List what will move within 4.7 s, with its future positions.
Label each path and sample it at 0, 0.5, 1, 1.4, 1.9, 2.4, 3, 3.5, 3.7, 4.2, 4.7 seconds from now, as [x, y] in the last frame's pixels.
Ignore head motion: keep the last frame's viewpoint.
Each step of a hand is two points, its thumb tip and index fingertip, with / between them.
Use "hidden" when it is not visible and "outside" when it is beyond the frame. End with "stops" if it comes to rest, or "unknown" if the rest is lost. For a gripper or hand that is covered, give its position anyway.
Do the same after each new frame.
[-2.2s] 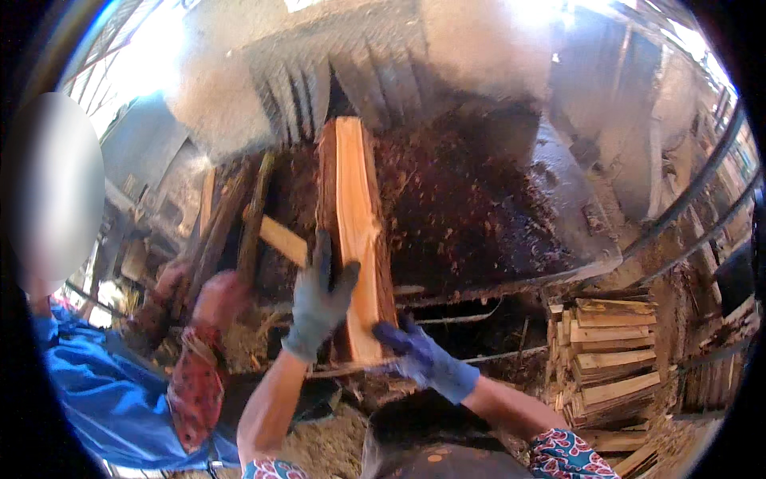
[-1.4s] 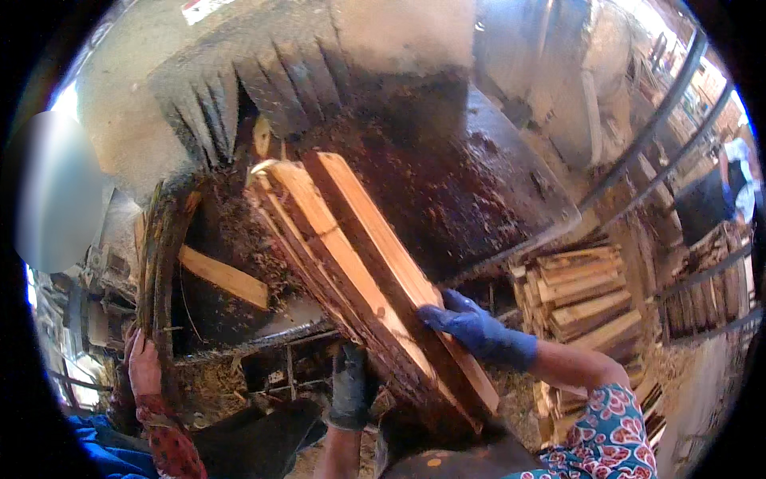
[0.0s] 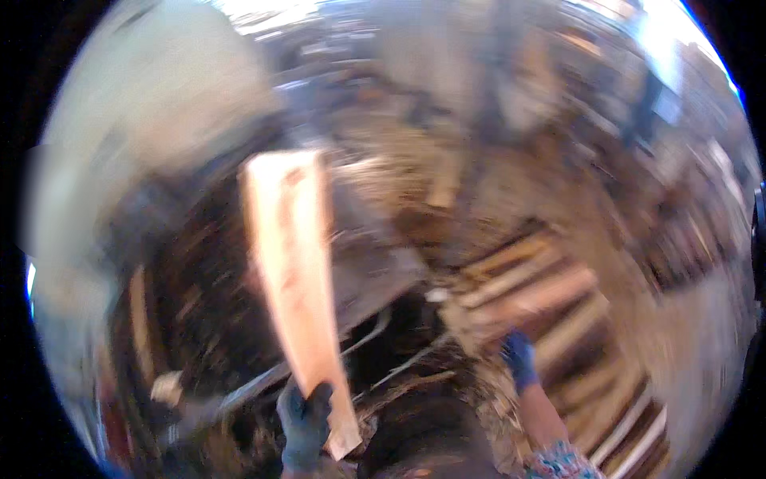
wide pale wood slab: [297, 287] [108, 351] hidden hidden hidden hidden hidden hidden hidden hidden hidden
dark bark slab: hidden [143, 337] [132, 381] [137, 390] [137, 390] hidden hidden hidden hidden hidden hidden
bundle of dark-edged planks: [150, 329] [150, 329] [150, 329] [187, 375] [254, 398] [305, 378] [541, 294] [503, 251] stops
narrow pale wood strip: hidden hidden hidden hidden hidden hidden [506, 213] [166, 330] [111, 369] [123, 388] [123, 388]
bundle of knotty planks: hidden hidden hidden hidden hidden hidden hidden hidden [145, 337] [152, 351] [166, 371]
left hand: [325, 387]/[322, 381] [122, 357]/[103, 350] [154, 426]/[135, 407] [186, 414]/[176, 403] [246, 434]/[248, 417] [325, 433]/[313, 412] [464, 353]/[464, 334] [212, 399]/[205, 383] [126, 389]/[122, 383] [160, 339]/[152, 329] [167, 346]/[154, 331]
right hand: [510, 335]/[508, 335] [358, 445]/[350, 432] [325, 472]/[323, 461] [238, 418]/[236, 412] [341, 432]/[332, 436] [346, 404]/[323, 381] [549, 308]/[539, 296] [438, 369]/[432, 368] [408, 397]/[404, 396] [313, 440]/[307, 431] [288, 457]/[282, 440]

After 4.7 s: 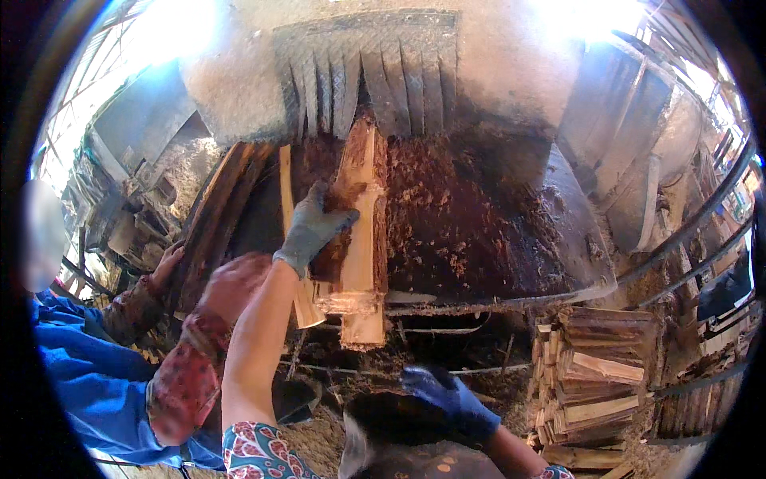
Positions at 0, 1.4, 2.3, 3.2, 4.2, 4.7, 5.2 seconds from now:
bundle of knotty planks: [359, 234] [406, 285] [441, 350] [597, 340] [611, 346] stops
rough wood slab: hidden hidden hidden [631, 226] [261, 207] hidden hidden
reddish bark slab: hidden hidden hidden hidden [342, 220] [280, 225] [236, 252]
bundle of sawn bark-edged planks: hidden hidden hidden hidden [362, 227] [355, 244] [364, 267]
left hand: [355, 213]/[336, 190] [340, 325]/[344, 307] [439, 389]/[436, 374] [621, 303]/[616, 300] [359, 208]/[333, 176] [274, 276]/[258, 240] [361, 308]/[333, 269]
right hand: [420, 390]/[412, 372] [456, 396]/[440, 385] [475, 383]/[459, 355] [598, 349]/[599, 351] [451, 381]/[439, 372] [408, 333]/[406, 305] [401, 359]/[396, 332]

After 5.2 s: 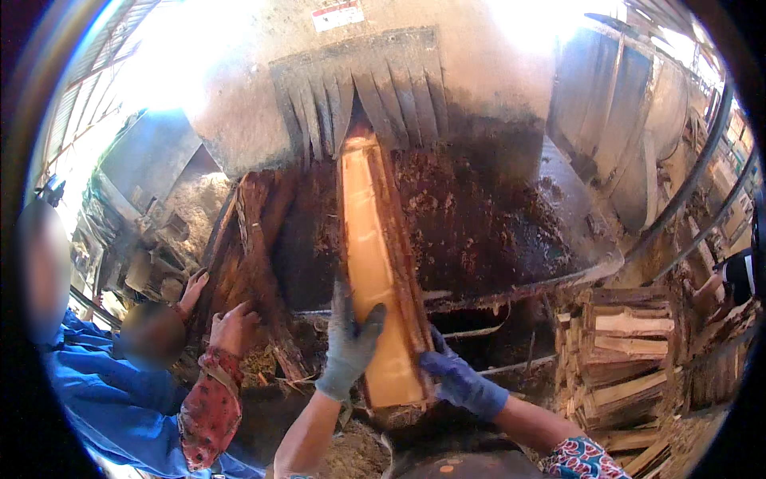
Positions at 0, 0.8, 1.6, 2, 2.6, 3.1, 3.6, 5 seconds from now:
bundle of sawn bark-edged planks: [381, 275] [414, 314] [616, 353] [642, 372] stops
wide pale wood slab: hidden hidden [653, 289] [639, 310] [282, 218] [274, 218] hidden hidden
broad bark slab: hidden hidden hidden hidden [357, 222] [319, 250] [276, 242] hidden
bundle of wide planks: hidden hidden hidden hidden [376, 238] [357, 249] [383, 267] [570, 326]
left hand: [383, 310]/[353, 277] [378, 363]/[393, 356] [628, 344]/[628, 337] [638, 315]/[636, 317] [292, 227]/[281, 215] [326, 251]/[305, 228] [332, 294]/[333, 283] [529, 411]/[525, 381]
right hand: [425, 355]/[418, 332] [488, 334]/[468, 319] [639, 378]/[627, 378] [630, 370]/[636, 372] [486, 402]/[475, 387] [383, 331]/[365, 329] [428, 356]/[403, 359] [573, 381]/[553, 375]

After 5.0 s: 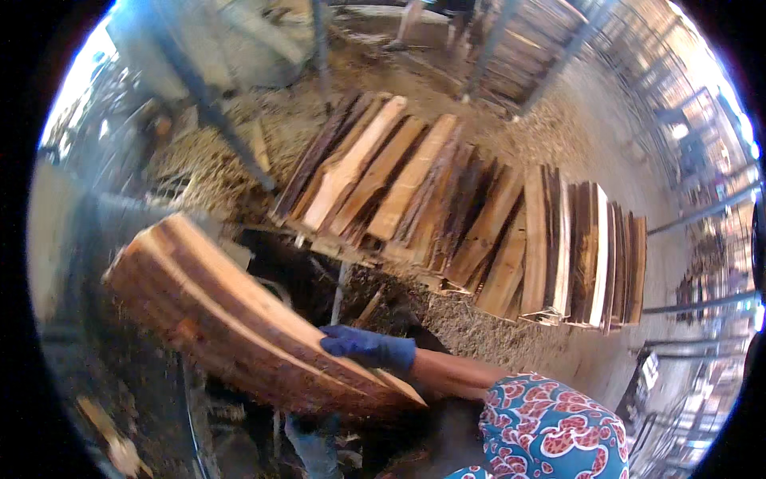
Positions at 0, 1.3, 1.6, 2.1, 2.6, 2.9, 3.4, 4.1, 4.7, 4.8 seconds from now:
bundle of wide planks: [245, 323] [481, 217] stops
bundle of sawn bark-edged planks: hidden [127, 447] [128, 440] [144, 443] [181, 432] [221, 392] [367, 214] [330, 141] stops
bundle of sawn planks: hidden hidden hidden hidden hidden hidden hidden [97, 433] [115, 451] [122, 456]
right hand: [322, 343]/[312, 344] [338, 432]/[320, 422] [278, 464]/[262, 451] [210, 444]/[203, 428] [256, 435]/[244, 404] [294, 413]/[273, 376] [408, 228]/[384, 233] [337, 228]/[339, 223] [267, 447]/[264, 440] [223, 451]/[218, 442]

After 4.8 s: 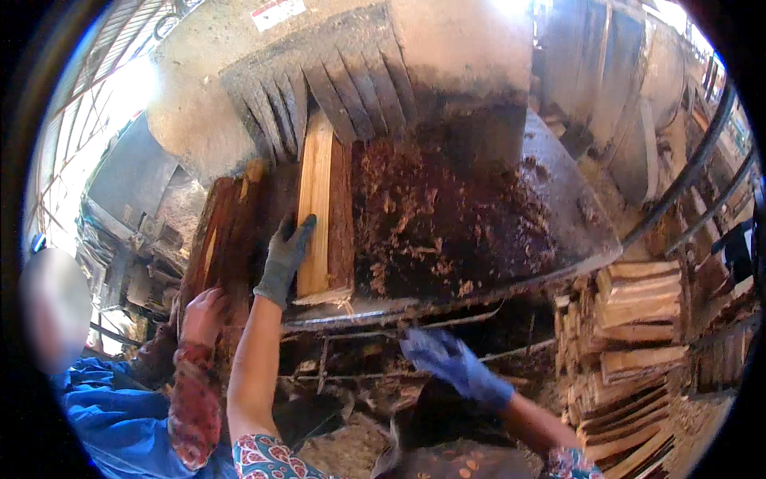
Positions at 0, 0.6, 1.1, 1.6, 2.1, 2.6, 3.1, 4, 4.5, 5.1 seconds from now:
bundle of sawn planks: [324, 216] [453, 279] [609, 310] [645, 336] [641, 329] stops
narrow pale wood strip: hidden [395, 267] [497, 271] [497, 271] hidden hidden hidden hidden hidden hidden
bundle of sawn planks: hidden hidden hidden hidden [315, 170] [317, 185] [321, 201] [628, 362] [635, 405] [635, 405]
narrow pale wood strip: hidden hidden hidden hidden hidden hidden hidden hidden [506, 270] [316, 254]
left hand: [314, 220]/[309, 217] [412, 316]/[397, 292] [588, 379]/[571, 345] [453, 288]/[428, 244] [303, 246]/[281, 238] [311, 194]/[305, 193] [316, 236]/[314, 231] [623, 395]/[621, 364] [565, 329]/[574, 297] [323, 325]/[299, 306]
right hand: [426, 347]/[415, 333] [498, 325]/[478, 298] [601, 371]/[591, 349] [637, 345]/[641, 342] [577, 333]/[586, 308] [519, 264]/[523, 237] [332, 235]/[330, 231] [617, 412]/[618, 398] [609, 415]/[616, 413] [529, 404]/[526, 388]

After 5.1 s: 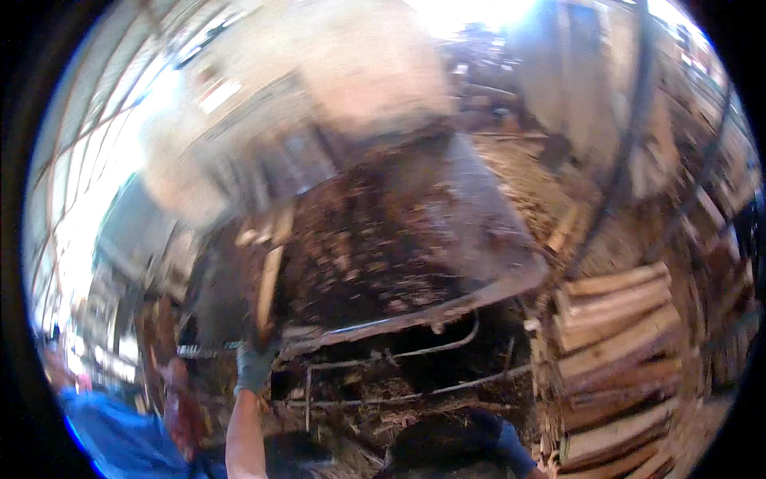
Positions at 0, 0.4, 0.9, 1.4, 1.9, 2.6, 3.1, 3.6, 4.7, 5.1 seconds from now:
narrow pale wood strip: [268, 291] [249, 320] [199, 282] stops
long bark-backed strip: hidden hidden [271, 241] [254, 263] [208, 288] [206, 303] stops
bundle of thin planks: hidden [235, 253] [235, 253] [235, 253] [235, 253] [244, 303] [367, 371] [596, 366] hidden hidden
thin bark slab: hidden hidden hidden hidden hidden hidden hidden hidden [220, 263] [217, 287]
left hand: [276, 349]/[260, 334] [262, 391]/[237, 365] [254, 257]/[239, 251] [254, 279]/[251, 280] [209, 362]/[207, 351] [278, 357]/[267, 335] [369, 406]/[373, 395] [510, 416]/[502, 395] [226, 284]/[211, 266] [283, 263]/[265, 241]
right hand: [474, 432]/[475, 416] [360, 425]/[357, 405] [389, 434]/[389, 417] [369, 421]/[370, 406] [343, 352]/[342, 340] [309, 350]/[325, 335] [417, 453]/[415, 426] [563, 420]/[557, 383] [440, 418]/[438, 406] [388, 432]/[390, 418]

